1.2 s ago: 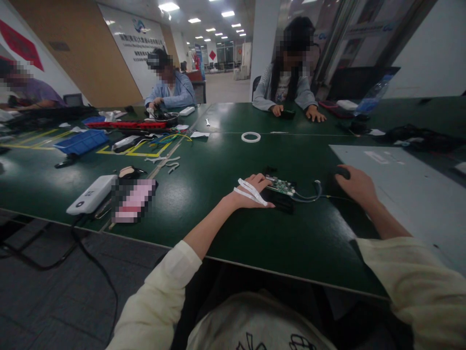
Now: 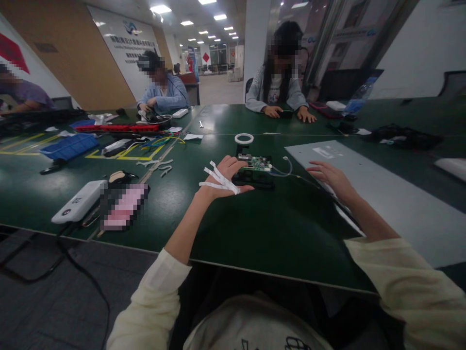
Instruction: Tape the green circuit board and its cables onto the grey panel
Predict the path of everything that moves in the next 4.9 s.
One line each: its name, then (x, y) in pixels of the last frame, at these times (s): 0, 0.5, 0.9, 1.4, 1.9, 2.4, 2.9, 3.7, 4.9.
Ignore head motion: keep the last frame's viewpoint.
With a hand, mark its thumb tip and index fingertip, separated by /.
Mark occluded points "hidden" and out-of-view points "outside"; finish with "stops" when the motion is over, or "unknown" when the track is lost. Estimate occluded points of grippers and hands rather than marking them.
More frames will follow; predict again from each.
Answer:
grey panel: (373, 195) (356, 193) (321, 207) (288, 203) (285, 202) (283, 202) (280, 204) stops
green circuit board with cables: (256, 166) (247, 152) (255, 161) (269, 177) (267, 187) (267, 191) (267, 193) (265, 193) (259, 195)
white tape strip: (222, 178) (214, 173) (222, 175) (238, 185) (243, 191) (241, 191) (239, 195) (242, 189) (237, 184)
white tape strip: (220, 181) (211, 175) (220, 178) (235, 186) (241, 193) (239, 193) (237, 197) (240, 191) (236, 187)
white tape strip: (215, 186) (207, 181) (215, 184) (232, 192) (236, 196) stops
left hand: (253, 189)/(247, 168) (248, 176)/(238, 157) (254, 183)/(246, 164) (268, 198)/(261, 178) (266, 205)/(263, 184) (265, 206)/(262, 182) (262, 215)/(264, 182) (261, 194)/(264, 177) (255, 185)/(258, 177)

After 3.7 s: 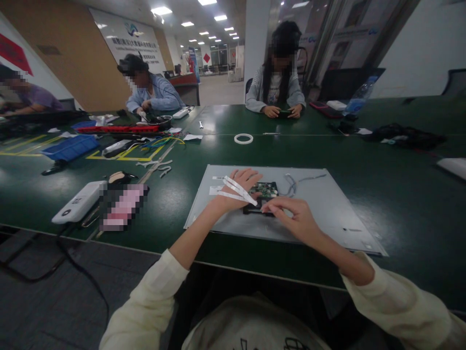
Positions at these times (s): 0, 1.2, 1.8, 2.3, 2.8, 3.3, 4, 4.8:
white tape strip: (240, 190) (235, 184) (235, 185) (239, 188) (238, 187) (285, 208) (286, 202) (279, 207)
white tape strip: (238, 192) (234, 188) (234, 189) (236, 189) (237, 190) (238, 186) (255, 209) (254, 205)
white tape strip: (232, 195) (232, 197) (233, 196) (233, 196) (232, 194) (226, 194) (241, 211) (245, 209)
left hand: (259, 194)/(262, 178) (253, 186)/(256, 178) (253, 186)/(255, 177) (251, 185)/(254, 177) (247, 183)/(250, 175) (252, 179)/(260, 172) (271, 215)/(275, 214) (270, 217)/(277, 214)
right hand: (270, 209)/(264, 214) (247, 197)/(249, 196) (247, 197)/(248, 199) (256, 190)/(250, 196) (254, 194)/(255, 190) (293, 195)/(286, 191) (279, 203)/(275, 195) (288, 202)/(286, 186)

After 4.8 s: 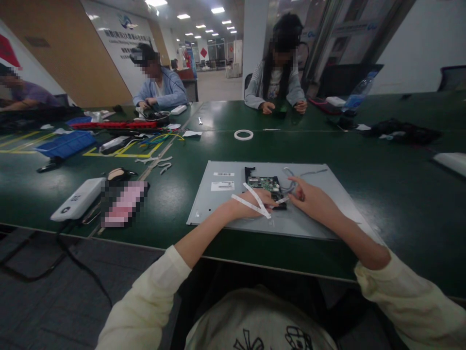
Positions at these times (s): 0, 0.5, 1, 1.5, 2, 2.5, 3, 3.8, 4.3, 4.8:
white tape strip: (257, 200) (255, 200) (255, 202) (255, 201) (247, 188) (246, 185) (281, 166) (250, 167) (252, 171) (252, 173)
white tape strip: (248, 204) (245, 204) (245, 206) (244, 205) (241, 201) (243, 198) (237, 191) (223, 178) (227, 177) (230, 179)
left hand: (273, 211)/(279, 208) (272, 211)/(277, 203) (272, 211)/(278, 207) (275, 212)/(275, 205) (262, 187)/(258, 189) (256, 183)/(253, 185) (249, 176)/(252, 174) (240, 163)/(244, 170) (242, 170)/(243, 171) (243, 172)/(244, 168)
right hand: (290, 196)/(288, 181) (291, 196)/(288, 182) (291, 196)/(287, 183) (293, 193)/(288, 182) (262, 200)/(262, 203) (265, 196)/(262, 204) (290, 172)/(288, 179) (259, 164)/(262, 172) (257, 170)/(261, 176) (256, 171)/(260, 177)

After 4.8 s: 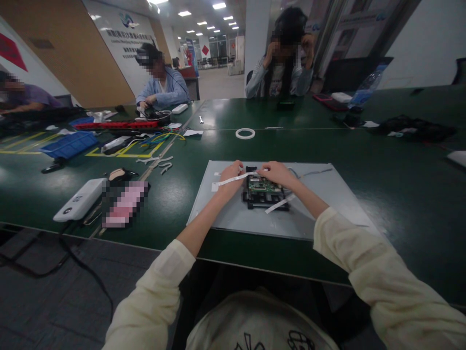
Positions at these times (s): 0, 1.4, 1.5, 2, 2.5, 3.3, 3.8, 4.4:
white tape strip: (231, 180) (227, 179) (226, 179) (237, 188) (242, 187) (248, 193) (252, 196) (250, 198)
left hand: (244, 172)/(245, 169) (233, 173)/(230, 168) (232, 174)/(230, 167) (248, 178)/(251, 173) (239, 172)/(242, 166) (237, 172)/(243, 173) (248, 181)/(249, 183) (245, 188)/(243, 192)
right hand: (257, 171)/(261, 177) (267, 173)/(271, 174) (267, 170)/(267, 170) (254, 193)/(244, 176) (257, 196)/(253, 194) (260, 203)/(256, 204) (260, 208)/(256, 209) (258, 212)/(255, 212)

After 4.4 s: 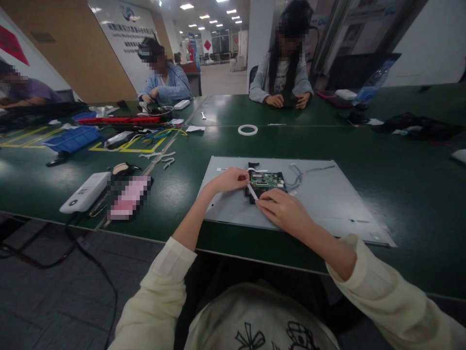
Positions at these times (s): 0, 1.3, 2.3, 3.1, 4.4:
left hand: (248, 182)/(246, 187) (248, 184)/(244, 188) (245, 182)/(244, 184) (240, 179)/(240, 184) (235, 175)/(233, 177)
right hand: (261, 206)/(257, 206) (263, 210)/(259, 210) (269, 217)/(261, 213) (289, 202)/(281, 193) (274, 238)/(258, 213)

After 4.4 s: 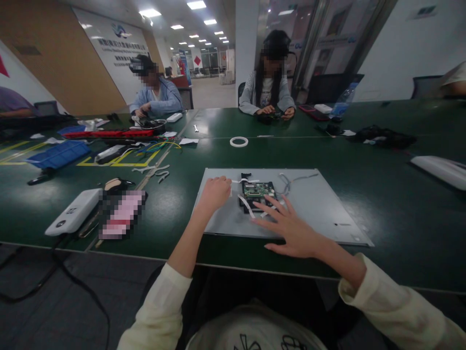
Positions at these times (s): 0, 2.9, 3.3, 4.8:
left hand: (230, 187)/(228, 189) (237, 192)/(236, 194) (238, 192)/(237, 194) (259, 203)/(258, 183)

